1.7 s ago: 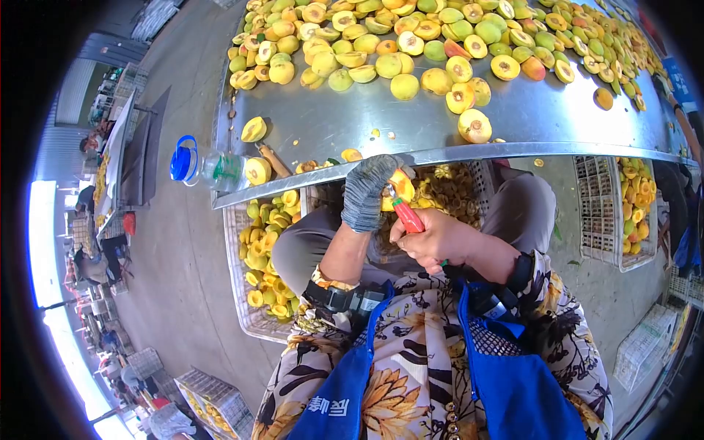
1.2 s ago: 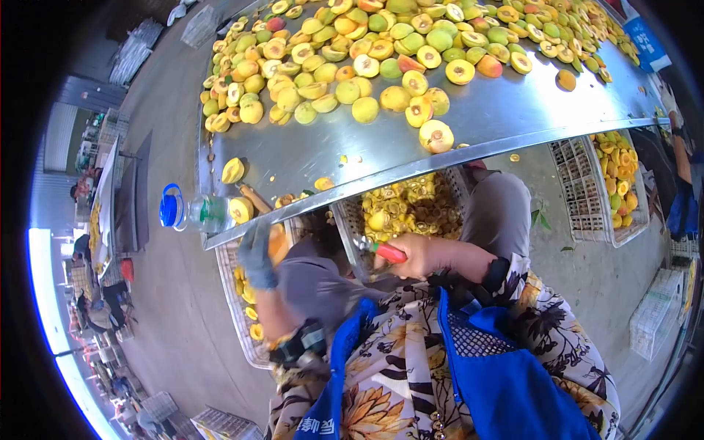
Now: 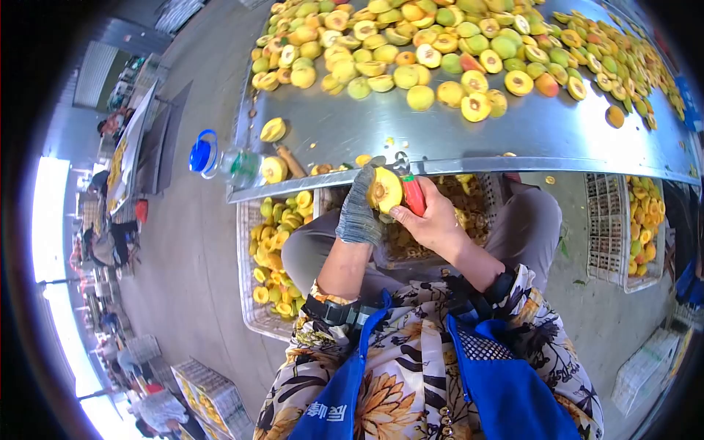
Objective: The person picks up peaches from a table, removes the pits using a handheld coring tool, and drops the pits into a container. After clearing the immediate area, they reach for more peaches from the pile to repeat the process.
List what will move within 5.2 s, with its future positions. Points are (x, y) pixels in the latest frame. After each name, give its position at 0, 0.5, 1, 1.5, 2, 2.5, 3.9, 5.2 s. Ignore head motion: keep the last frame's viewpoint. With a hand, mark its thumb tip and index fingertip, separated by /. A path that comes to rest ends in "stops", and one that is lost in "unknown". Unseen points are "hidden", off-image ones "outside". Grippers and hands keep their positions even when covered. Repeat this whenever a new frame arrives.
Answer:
red-handled coring tool: (412, 192) (414, 216) (415, 220) (423, 216) (407, 228) (401, 240) (435, 212) (407, 198)
yellow peach half: (385, 190) (397, 190) (399, 198) (407, 193) (392, 207) (390, 217) hidden hidden
yellow peach half: (420, 98) (420, 98) (420, 98) (420, 98) (420, 98) (420, 98) (420, 98) (380, 185)
left hand: (371, 168)/(384, 163) (381, 178)/(383, 164) (390, 176)/(399, 173) (390, 177)/(400, 168) (381, 187)/(389, 179) (386, 190)/(397, 190) (279, 192)/(270, 189) (356, 168)/(370, 164)
right hand: (396, 208)/(413, 179) (406, 229)/(420, 217) (412, 233)/(419, 220) (418, 229)/(427, 220) (404, 237)/(407, 228) (395, 268)/(392, 261) (431, 227)/(436, 210) (395, 213)/(411, 194)

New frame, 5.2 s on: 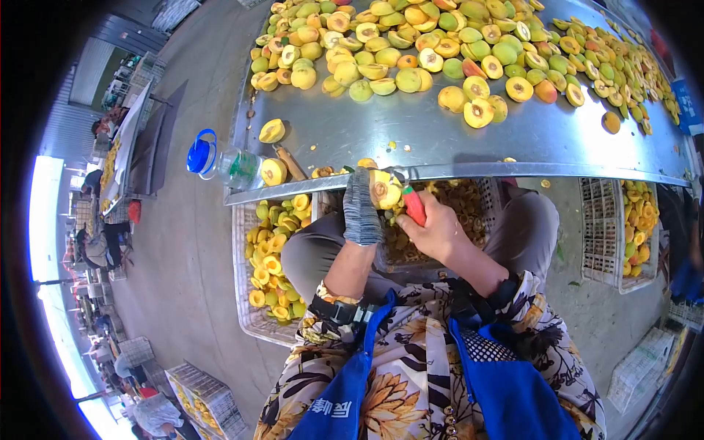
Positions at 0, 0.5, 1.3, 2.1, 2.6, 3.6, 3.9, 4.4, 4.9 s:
red-handled coring tool: (412, 202) (419, 220) (420, 214) (411, 214) (403, 222) (393, 234) (407, 239) (461, 212) (460, 190)
yellow peach half: (384, 189) (409, 192) (406, 186) (400, 187) (391, 201) (389, 206) (294, 207) hidden hidden
orange-yellow peach half: (451, 99) (451, 99) (451, 99) (451, 99) (451, 99) (451, 99) (451, 99) (458, 100) (408, 148)
left hand: (361, 171)/(374, 168) (390, 177)/(401, 171) (388, 173)/(396, 160) (376, 168)/(392, 166) (391, 173)/(402, 177) (378, 176)/(395, 181) (281, 192)/(290, 189) (455, 109)/(450, 88) (408, 126)/(421, 126)
right hand: (401, 217)/(416, 198) (413, 233)/(424, 223) (414, 226)/(423, 216) (411, 229)/(415, 215) (405, 239)/(404, 229) (389, 262)/(380, 258) (405, 266)/(396, 260) (453, 225)/(465, 202) (452, 201)/(463, 180)

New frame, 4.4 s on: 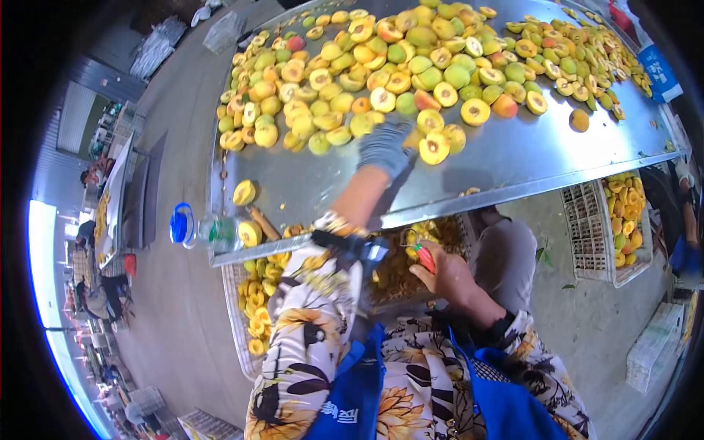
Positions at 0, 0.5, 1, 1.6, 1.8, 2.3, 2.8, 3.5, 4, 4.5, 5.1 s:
red-handled coring tool: (424, 256) (415, 239) (392, 263) (381, 277) (381, 278) (376, 282) (369, 281) (357, 294) (374, 284) (453, 251) (394, 242)
orange-yellow peach half: (412, 139) (366, 200) (375, 236) (364, 256) (364, 263) (351, 263) (348, 262) (351, 264) (254, 279) hidden hidden
yellow peach half: (433, 148) (433, 148) (433, 148) (433, 148) (433, 148) (433, 148) (433, 148) (433, 148) (433, 148) (450, 145) (375, 255)
left hand: (407, 152)/(400, 130) (356, 186)/(370, 181) (363, 228)/(366, 214) (357, 236)/(362, 231) (360, 236)/(369, 232) (333, 234)/(363, 231) (333, 237)/(348, 233) (342, 248)/(352, 241) (243, 268)/(244, 263) (449, 154)/(441, 130) (359, 227)/(378, 231)
right hand: (417, 270)/(427, 245) (408, 252)/(418, 228) (386, 278)/(394, 263) (385, 297)/(380, 287) (388, 291)/(382, 284) (376, 298)/(371, 290) (367, 296)/(361, 290) (359, 321)/(353, 316) (385, 298)/(381, 292) (449, 261)/(458, 249) (385, 252)/(393, 233)

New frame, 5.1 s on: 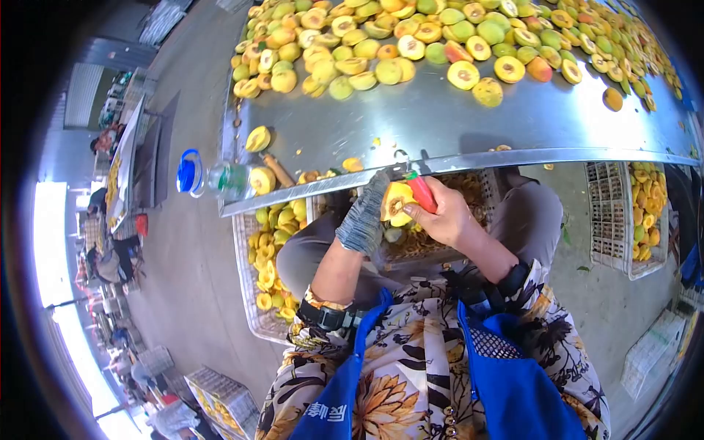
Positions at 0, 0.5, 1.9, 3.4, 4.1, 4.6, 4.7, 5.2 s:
red-handled coring tool: (420, 190) (404, 223) (383, 240) (422, 246) (437, 228) (414, 186) (393, 200) (380, 206)
yellow peach half: (398, 203) (383, 200) (374, 212) hidden hidden hidden hidden hidden
yellow peach half: (388, 71) (388, 71) (388, 71) (388, 71) (386, 81) (366, 193) (373, 213) (353, 189)
left hand: (383, 171)/(403, 178) (364, 184)/(373, 180) (366, 189)/(379, 189) (255, 215)/(251, 217) (382, 67)/(385, 66) (344, 148)/(375, 157) (351, 155)/(388, 168) (326, 174)/(347, 168)
right hand: (410, 200)/(419, 181) (397, 241)/(410, 227) (380, 272)/(373, 267) (421, 252)/(421, 242) (444, 244)/(446, 237) (399, 208)/(414, 179) (387, 214)/(400, 184) (365, 221)/(377, 216)

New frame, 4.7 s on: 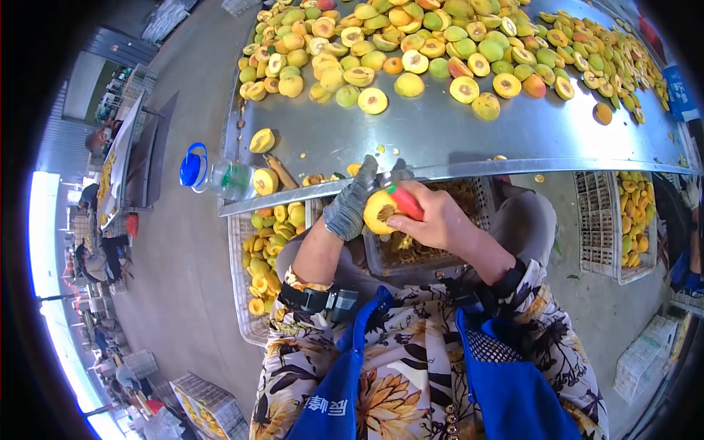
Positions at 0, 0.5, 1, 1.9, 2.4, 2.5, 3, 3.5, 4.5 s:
red-handled coring tool: (403, 200) (388, 206) (393, 220) (391, 239) (378, 240) (380, 241) (349, 273) (410, 225) (361, 256)
yellow peach half: (382, 212) (361, 190) (378, 194) (372, 219) (364, 217) (370, 212) (369, 234) (296, 227) (337, 217)
left hand: (364, 156)/(396, 171) (337, 174)/(357, 170) (351, 178)/(370, 173) (361, 182)/(377, 193) (352, 179)/(371, 198) (353, 182)/(371, 194) (344, 185)/(360, 204) (266, 202)/(294, 196) (301, 187)/(336, 189)
right hand: (397, 213)/(409, 185) (374, 219)/(385, 216) (388, 235)/(397, 224) (391, 257)/(389, 248) (376, 269)/(369, 264) (377, 267)/(371, 261) (352, 294)/(344, 286) (396, 246)/(393, 236) (363, 274)/(359, 269)

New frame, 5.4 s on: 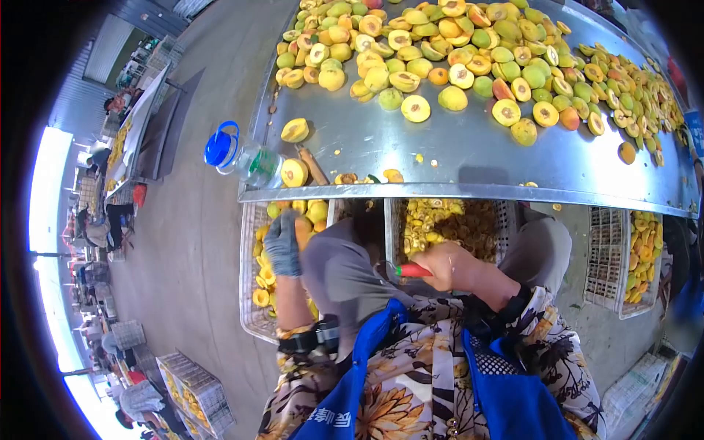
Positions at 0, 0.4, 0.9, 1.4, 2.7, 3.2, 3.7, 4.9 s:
red-handled coring tool: (410, 271) (434, 245) (474, 179) (421, 213) (418, 242) (414, 243) (409, 248) (403, 246)
pale yellow peach half: (416, 108) (416, 108) (442, 169) (391, 192) (405, 217) (403, 218) (405, 219) (387, 222)
left hand: (291, 217)/(291, 214) (412, 108)/(391, 94) (450, 191)/(449, 142) (365, 176)/(385, 172) (397, 185)/(409, 188) (394, 193)/(403, 190) (398, 198)/(404, 197) (378, 201)/(395, 203)
right hand: (425, 276)/(422, 264) (444, 253)/(446, 245) (457, 190)/(468, 174) (409, 225)/(421, 205) (422, 255)/(426, 237) (409, 262)/(407, 248) (405, 270)/(403, 259) (404, 265)/(400, 254)

